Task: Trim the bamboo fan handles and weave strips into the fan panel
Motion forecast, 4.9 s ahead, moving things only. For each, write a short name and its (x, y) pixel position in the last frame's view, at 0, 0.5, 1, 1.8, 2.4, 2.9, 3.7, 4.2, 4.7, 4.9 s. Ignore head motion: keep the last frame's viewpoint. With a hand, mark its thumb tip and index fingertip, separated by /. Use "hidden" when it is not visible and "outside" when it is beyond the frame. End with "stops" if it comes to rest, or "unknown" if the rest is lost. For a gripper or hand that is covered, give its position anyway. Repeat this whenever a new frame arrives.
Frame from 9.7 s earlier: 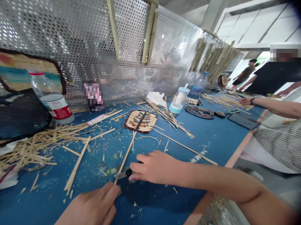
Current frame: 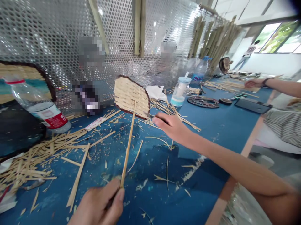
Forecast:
woven bamboo fan with painted leaf pattern: (134, 109) (139, 123) (121, 128) (120, 131) stops
green and black utility knife: (162, 119) (140, 165) (138, 167) (136, 152) (134, 167) (136, 161) (137, 177) (139, 167) (140, 185) (141, 158)
left hand: (122, 187)/(116, 206) (107, 201)/(116, 199) (113, 208)/(126, 202) (97, 120)/(95, 113) (87, 113)/(82, 101) (89, 110)/(83, 106) (95, 110)/(89, 108) (95, 110)/(89, 108) unknown
right hand: (152, 124)/(156, 131) (137, 179)/(140, 162) (134, 179)/(138, 163) (130, 167)/(128, 155) (129, 181)/(127, 168) (130, 178)/(129, 167) (129, 191)/(134, 179) (133, 186)/(135, 175) (133, 189)/(135, 178) (132, 178)/(137, 169)

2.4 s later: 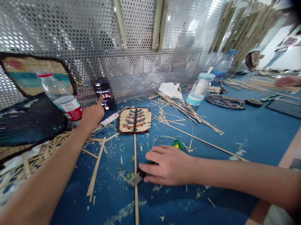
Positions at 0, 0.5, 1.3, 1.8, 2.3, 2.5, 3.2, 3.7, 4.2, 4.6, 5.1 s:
green and black utility knife: (150, 166) (152, 160) (154, 176) (155, 166) (157, 185) (157, 157) (160, 162) (159, 178) (158, 168) (159, 186) (158, 164)
left hand: (102, 107)/(98, 95) (104, 104)/(98, 100) (110, 105)/(103, 102) (109, 105)/(104, 103) unknown
right hand: (146, 179)/(142, 165) (146, 176)/(144, 165) (147, 190)/(150, 177) (150, 185)/(151, 173) (150, 188)/(151, 177) (149, 177)/(153, 168) (151, 182)/(153, 171) (151, 190)/(153, 180) (151, 186)/(152, 176) (151, 195)/(153, 184) (152, 181)/(152, 171)

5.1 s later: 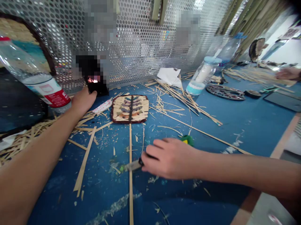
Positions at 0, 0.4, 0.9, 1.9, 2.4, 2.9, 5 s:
woven bamboo fan with painted leaf pattern: (130, 116) (130, 116) (130, 116) (130, 116) (130, 116) (130, 116) (130, 105)
green and black utility knife: (154, 156) (154, 153) (152, 175) (154, 160) (153, 187) (150, 156) (149, 167)
left hand: (98, 92)/(91, 91) (98, 93)/(92, 90) (100, 92)/(94, 89) (102, 93)/(95, 88) (99, 93)/(95, 88) (97, 90)/(93, 96) (104, 93)/(101, 89)
right hand: (147, 175)/(148, 164) (147, 176)/(148, 164) (146, 183)/(147, 170) (146, 179)/(147, 166) (147, 194)/(146, 181) (143, 174)/(146, 162) (145, 181)/(142, 168)

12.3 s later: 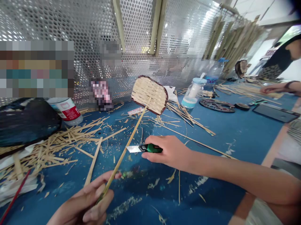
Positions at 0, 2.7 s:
right hand: (143, 157)/(145, 149) (149, 159)/(150, 145)

